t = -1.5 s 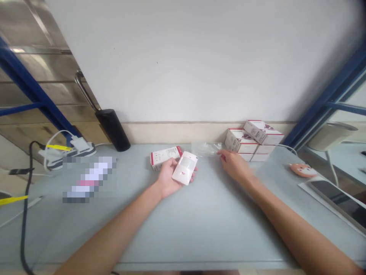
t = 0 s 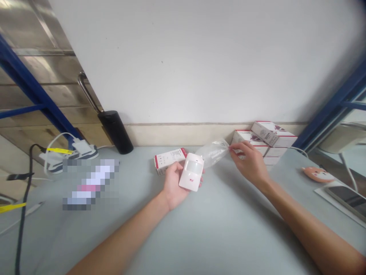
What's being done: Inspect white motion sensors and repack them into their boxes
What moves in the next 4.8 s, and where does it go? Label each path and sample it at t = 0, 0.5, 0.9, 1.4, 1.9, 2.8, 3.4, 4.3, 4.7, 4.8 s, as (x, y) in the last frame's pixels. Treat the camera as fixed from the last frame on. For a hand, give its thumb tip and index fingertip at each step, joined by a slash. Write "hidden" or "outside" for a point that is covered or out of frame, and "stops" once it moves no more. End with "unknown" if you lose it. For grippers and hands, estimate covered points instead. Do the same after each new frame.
white motion sensor: (192, 172) (195, 174) (197, 174) (195, 169) (206, 166) (203, 165) (202, 163) (195, 158) stops
clear plastic bag: (212, 153) (206, 154) (203, 153) (199, 153) (203, 144) (206, 160) (203, 160) (196, 160) stops
left hand: (187, 168)/(196, 163) (191, 170)/(199, 162) (195, 168)/(197, 159) (193, 159)/(196, 161) (202, 167)/(203, 161) (202, 175)/(200, 159) (203, 179)/(201, 164) (193, 158)/(196, 158) (195, 160)/(195, 155) (195, 160)/(195, 156)
right hand: (231, 151)/(229, 151) (231, 154)/(225, 148) (211, 170)/(204, 161) (210, 171)/(206, 168) (213, 162)/(211, 159) (208, 176)/(205, 172) (207, 179)/(207, 176) (210, 166)/(210, 161) (205, 170)/(207, 169) (204, 172)/(207, 173)

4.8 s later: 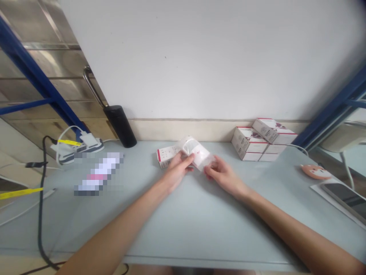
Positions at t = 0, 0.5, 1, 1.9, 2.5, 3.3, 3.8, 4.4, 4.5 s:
white motion sensor: (196, 152) (192, 147) (196, 152) (204, 160) (204, 164) (200, 158) (195, 163) (198, 165) (196, 168)
clear plastic bag: (197, 154) (193, 149) (196, 152) (204, 160) (203, 165) (201, 158) (195, 162) (198, 163) (197, 165)
left hand: (195, 154)/(195, 150) (191, 150)/(191, 146) (202, 161)/(198, 151) (199, 168)/(203, 155) (195, 154)/(200, 152) (190, 149)/(197, 163) (182, 143)/(195, 156) (191, 149)/(192, 155) (191, 150)/(191, 153)
right hand: (203, 165)/(206, 166) (202, 167)/(200, 165) (210, 156)/(208, 160) (215, 155)/(218, 157) (218, 154)/(221, 161) (218, 153)/(219, 159) (206, 171)/(200, 156) (204, 178)/(198, 152) (202, 181)/(196, 155)

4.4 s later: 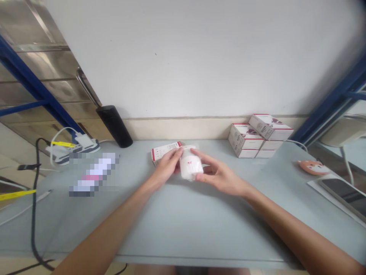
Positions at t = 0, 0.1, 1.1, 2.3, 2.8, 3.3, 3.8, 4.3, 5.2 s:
white motion sensor: (190, 164) (189, 167) (212, 146) (210, 141) (210, 140) (210, 140) (209, 141) (199, 142) (200, 146)
clear plastic bag: (190, 163) (190, 165) (214, 143) (212, 139) (212, 138) (212, 139) (210, 140) (200, 141) (200, 145)
red and white sensor box: (164, 152) (164, 152) (188, 157) (187, 153) (189, 152) (189, 153) (189, 153) (187, 151) (190, 154)
left hand: (183, 149)/(186, 154) (184, 149)/(185, 152) (189, 168)/(190, 151) (190, 164)/(186, 153) (191, 163)/(185, 153) (191, 163)/(187, 154) (190, 164)/(186, 154) (189, 160)/(184, 151) (195, 166)/(189, 145)
right hand: (195, 178)/(191, 152) (194, 181)/(189, 154) (208, 153)/(213, 140) (214, 162)/(203, 144) (215, 160)/(203, 143) (215, 161)/(204, 143) (214, 159)/(204, 145) (212, 161)/(207, 137) (210, 157)/(205, 157)

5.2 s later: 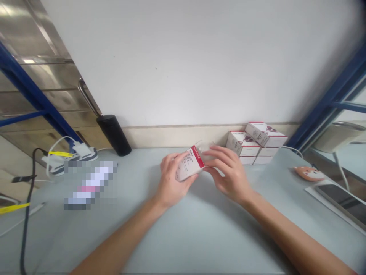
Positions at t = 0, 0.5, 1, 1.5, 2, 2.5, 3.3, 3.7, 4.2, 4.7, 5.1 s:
red and white sensor box: (189, 163) (198, 168) (197, 174) (198, 176) (198, 177) (197, 177) (196, 176) (193, 160) (201, 165) (194, 163) (170, 152)
left hand: (194, 174)/(188, 154) (195, 174)/(185, 150) (195, 176)/(195, 165) (198, 178)/(195, 167) (198, 180)/(195, 163) (199, 180)/(196, 163) (194, 175)/(189, 164) (181, 163)/(176, 152) (194, 182)/(202, 169) (191, 177)/(193, 167) (169, 161)/(171, 156)
right hand: (210, 166)/(204, 166) (217, 160)/(209, 162) (208, 168)/(205, 164) (208, 169)/(203, 162) (209, 168)/(202, 164) (208, 168)/(204, 167) (204, 176)/(199, 159) (201, 174)/(203, 152) (215, 160)/(207, 159) (237, 151)/(235, 139) (237, 153)/(236, 139)

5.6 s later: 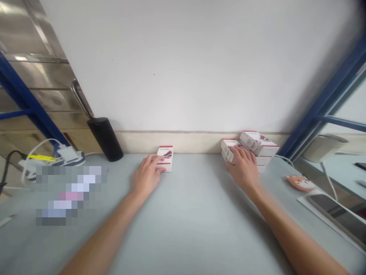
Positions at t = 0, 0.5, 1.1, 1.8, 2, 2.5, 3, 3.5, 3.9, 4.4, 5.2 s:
red and white sensor box: (231, 150) (203, 157) (188, 169) (194, 177) (203, 178) (202, 184) (192, 176) (191, 177) (191, 174) (195, 175) (192, 162)
white motion sensor: hidden hidden hidden hidden hidden (199, 184) (193, 175) (193, 175) (199, 170) (231, 149) (212, 173)
clear plastic bag: hidden hidden hidden hidden hidden (198, 182) (193, 174) (194, 174) (201, 170) (234, 150) (217, 173)
left hand: (160, 167)/(164, 160) (168, 168)/(171, 167) (185, 176)/(174, 165) (187, 187)/(187, 173) (188, 190)/(194, 182) (193, 193)/(193, 197) (191, 184)/(187, 189) (189, 189)/(193, 191) (188, 183)/(191, 168) (198, 182)/(191, 159) (208, 178)/(211, 170)
right hand: (231, 160)/(228, 147) (209, 165)/(207, 160) (203, 175)/(201, 157) (204, 177)/(205, 167) (217, 163)/(218, 176) (212, 168)/(206, 167) (210, 176)/(210, 176) (204, 172)/(200, 169) (207, 168)/(206, 168) (249, 144)/(246, 150) (222, 152)/(221, 160)

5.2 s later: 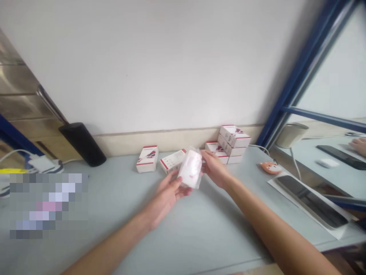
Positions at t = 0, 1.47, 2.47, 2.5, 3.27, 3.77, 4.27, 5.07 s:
white motion sensor: (190, 169) (182, 182) (179, 182) (179, 182) (174, 178) (179, 180) (190, 198) (190, 196)
clear plastic bag: (192, 169) (183, 146) (184, 150) stops
left hand: (184, 174)/(190, 167) (173, 175)/(186, 173) (173, 177)/(183, 172) (173, 177)/(182, 171) (169, 171)/(179, 169) (173, 170)/(189, 175) (184, 190)/(199, 200) (182, 191)/(196, 198)
right hand: (198, 149)/(199, 156) (189, 137)/(189, 139) (186, 162)/(185, 169) (186, 162)/(185, 169) (185, 161)/(188, 170) (191, 154)/(195, 164) (233, 126)/(230, 135) (228, 128)/(228, 137)

